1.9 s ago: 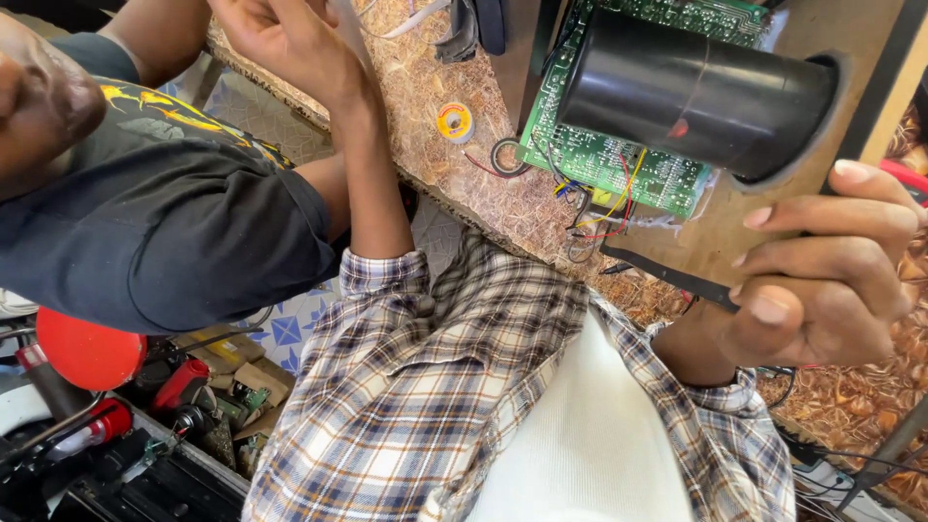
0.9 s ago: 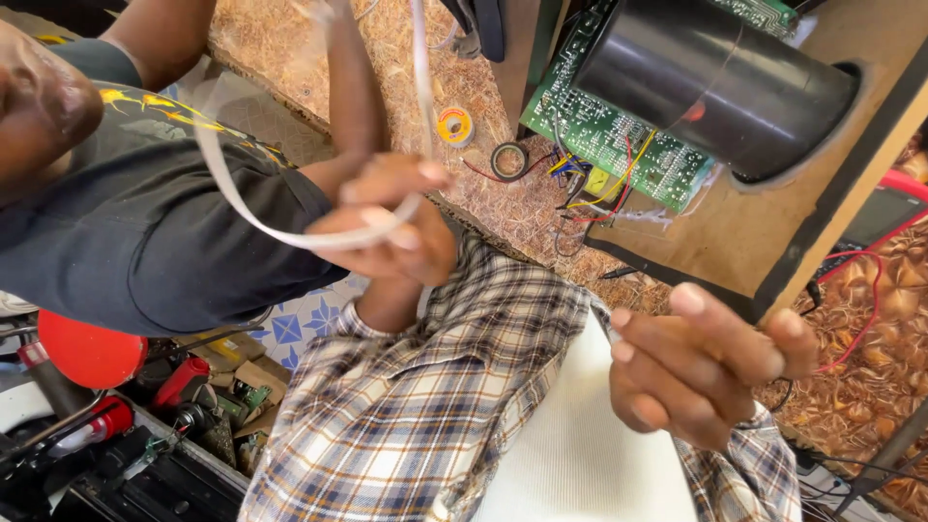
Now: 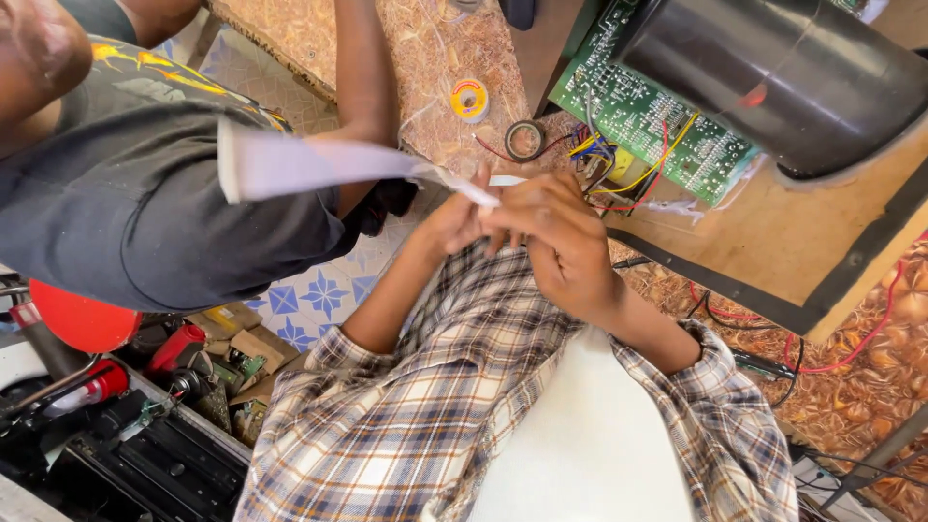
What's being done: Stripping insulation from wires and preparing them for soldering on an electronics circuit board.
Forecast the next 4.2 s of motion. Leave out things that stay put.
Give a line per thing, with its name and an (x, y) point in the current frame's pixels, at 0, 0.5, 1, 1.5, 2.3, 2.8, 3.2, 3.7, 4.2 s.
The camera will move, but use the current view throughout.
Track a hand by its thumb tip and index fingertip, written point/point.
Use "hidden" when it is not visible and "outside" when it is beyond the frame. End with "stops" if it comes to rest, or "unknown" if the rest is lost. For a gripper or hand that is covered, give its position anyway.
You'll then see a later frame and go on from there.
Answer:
white ribbon cable with connectors: (442, 177) (488, 195) (478, 173) (554, 234) (456, 208) (608, 219) (619, 257) (432, 181) (457, 150)
left hand: (486, 157)/(521, 180) (456, 172)/(493, 168) (423, 97)/(454, 110) (571, 213)/(561, 252) (371, 139)/(439, 136) (404, 92)/(430, 43) (503, 237)/(518, 204) (523, 239)/(537, 232) (465, 163)/(484, 170)
right hand: (531, 210)/(485, 202) (561, 243)/(525, 233) (531, 259)/(511, 259) (540, 283)/(524, 276) (549, 302)/(553, 269) (659, 351)/(640, 345) (620, 338)/(603, 325) (568, 281)/(527, 182) (543, 252)/(520, 237)

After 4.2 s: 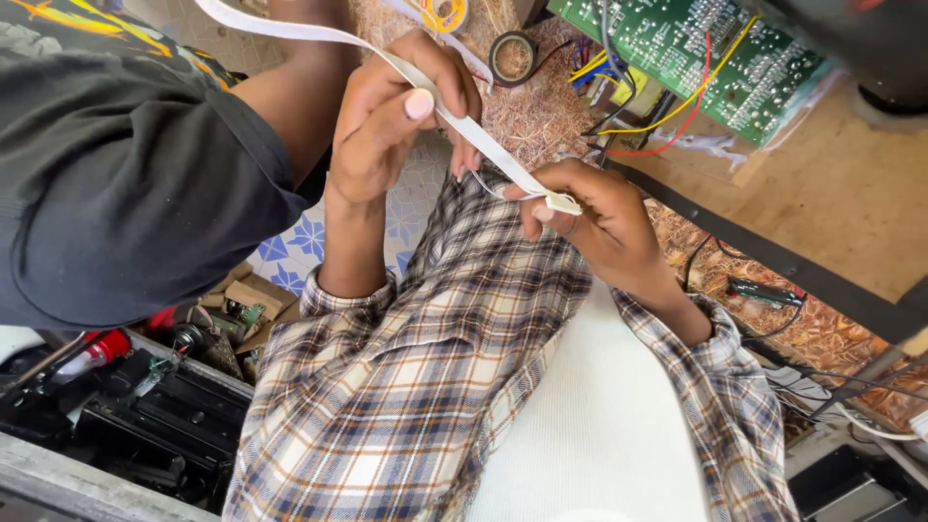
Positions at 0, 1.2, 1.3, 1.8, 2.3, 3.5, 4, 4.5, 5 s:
white ribbon cable with connectors: (418, 84) (312, 95) (311, 96) (311, 98) (314, 95) (323, 93) (386, 79) (437, 73) (434, 74)
left hand: (428, 106)/(455, 110) (245, 21)/(258, 30) (246, 21)/(255, 36) (249, 30)/(255, 40) (250, 27)/(261, 31) (268, 34)/(301, 57) (362, 60)/(393, 80) (445, 63)/(448, 9) (442, 75)/(462, 20)
right hand: (536, 208)/(507, 188) (587, 342)/(581, 322) (591, 344)/(583, 322) (601, 355)/(586, 323) (625, 371)/(592, 330) (689, 394)/(672, 366) (528, 264)/(506, 210) (496, 213)/(491, 187) (510, 206)/(496, 130)

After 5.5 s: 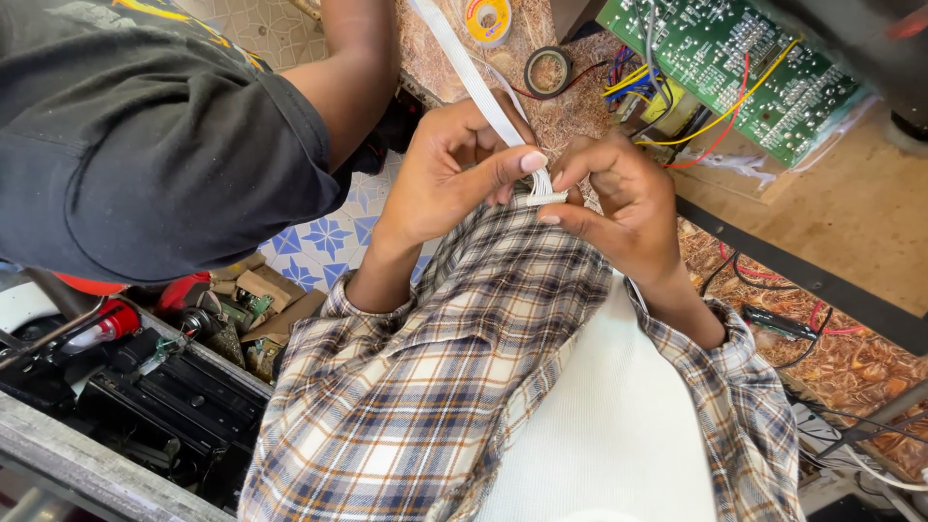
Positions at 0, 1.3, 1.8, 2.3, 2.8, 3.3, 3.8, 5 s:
white ribbon cable with connectors: (476, 84) (522, 79) (480, 74) (520, 174) (527, 162) (505, 267) (586, 267) (619, 265)
left hand: (536, 166)/(541, 154) (540, 138)/(511, 170) (516, 125)/(528, 142) (495, 203)/(528, 210) (499, 136)/(572, 133) (438, 63)/(485, 66) (534, 151)/(623, 162) (595, 135)/(605, 146)
right hand: (542, 223)/(563, 176) (539, 197)/(567, 190) (526, 208)/(542, 200) (552, 216)/(520, 177) (569, 227)/(561, 216) (608, 269)/(595, 270) (579, 236)/(590, 213) (605, 174)/(601, 208)

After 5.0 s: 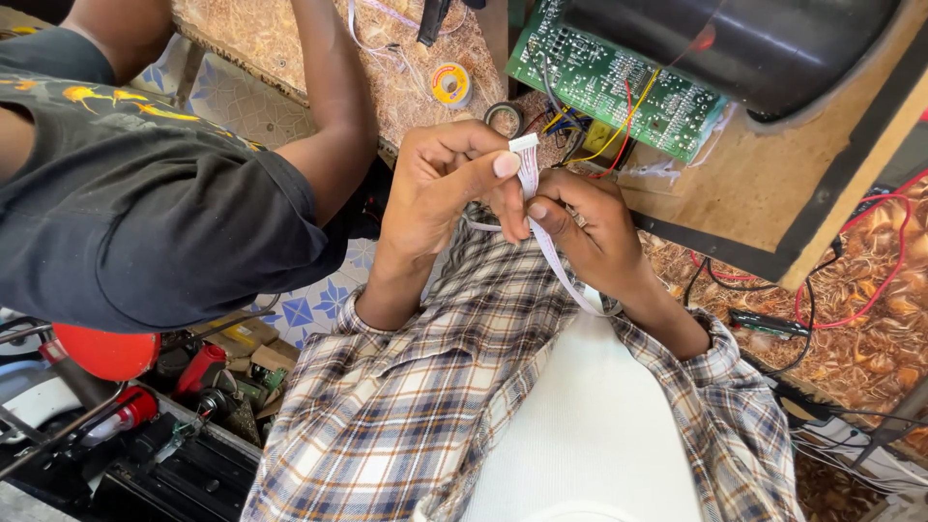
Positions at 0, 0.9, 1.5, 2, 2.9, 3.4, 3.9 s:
white ribbon cable with connectors: (558, 268) (541, 280) stops
left hand: (513, 164)/(526, 172) (523, 179)/(535, 173) (538, 178)/(535, 178) (525, 173)/(530, 168) (530, 175)/(535, 170) (544, 184)/(537, 158) (532, 158)/(531, 152)
right hand: (533, 194)/(540, 224) (551, 181)/(553, 162) (550, 170)/(557, 164) (556, 171)/(548, 157) (546, 168)/(546, 159) (554, 167)/(554, 164) (555, 156)/(541, 163)

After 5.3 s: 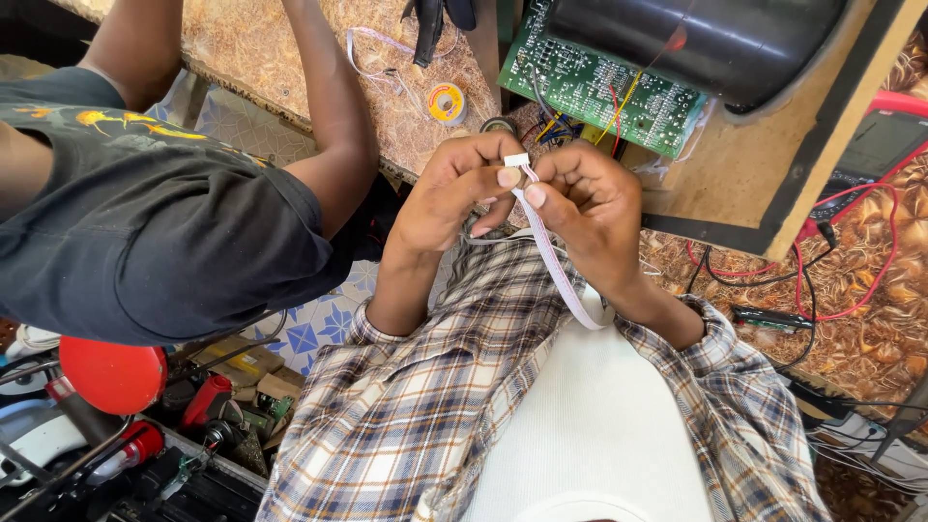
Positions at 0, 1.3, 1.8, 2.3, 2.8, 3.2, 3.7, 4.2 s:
white ribbon cable with connectors: (558, 276) (515, 239) (484, 188) (470, 206) (495, 178) (443, 132) (498, 190) (489, 165)
left hand: (511, 172)/(522, 181) (467, 141)/(457, 132) (464, 148)/(471, 146) (470, 135)/(475, 145) (510, 195)/(517, 185) (455, 153)/(465, 148) (390, 96)/(400, 106) (497, 198)/(521, 202)
right hand: (530, 187)/(534, 185) (493, 183)/(486, 175) (501, 200)/(494, 192) (491, 211)/(480, 205) (515, 193)/(511, 183) (491, 215)/(495, 163) (535, 256)/(537, 246) (522, 186)/(529, 148)

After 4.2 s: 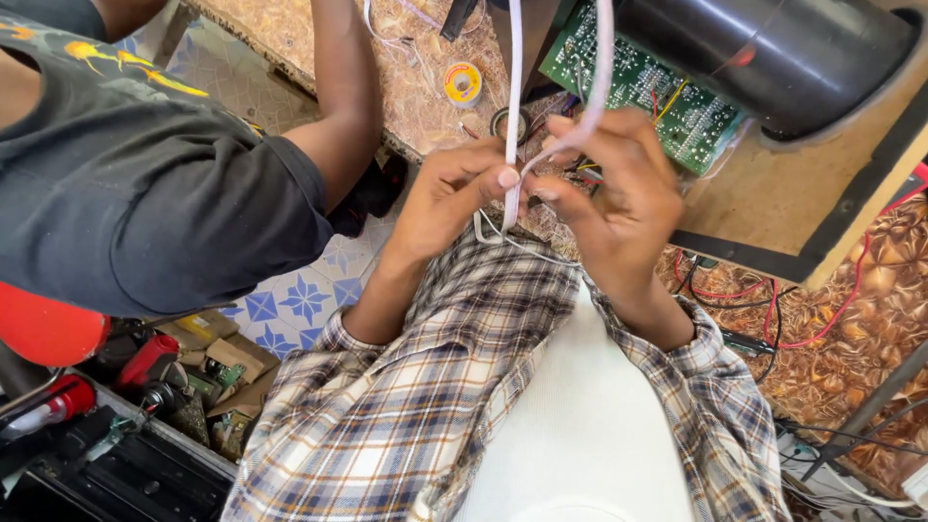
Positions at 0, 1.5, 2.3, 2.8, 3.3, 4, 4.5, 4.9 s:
white ribbon cable with connectors: (518, 145) (613, 89) (508, 118) (536, 217) (544, 252) (592, 192) (430, 197) (433, 285)
left hand: (517, 181)/(539, 189) (455, 159)/(470, 188) (463, 199)/(465, 204) (392, 80)/(399, 105) (389, 68)/(402, 90) (465, 143)/(471, 162) (418, 123)/(458, 134) (392, 71)/(464, 64)
right hand: (555, 171)/(568, 133) (597, 215)/(578, 198) (461, 196)/(454, 169) (554, 224)/(543, 220) (730, 463)/(742, 445) (580, 192)/(563, 189) (525, 241)/(512, 249) (584, 360)/(585, 342)

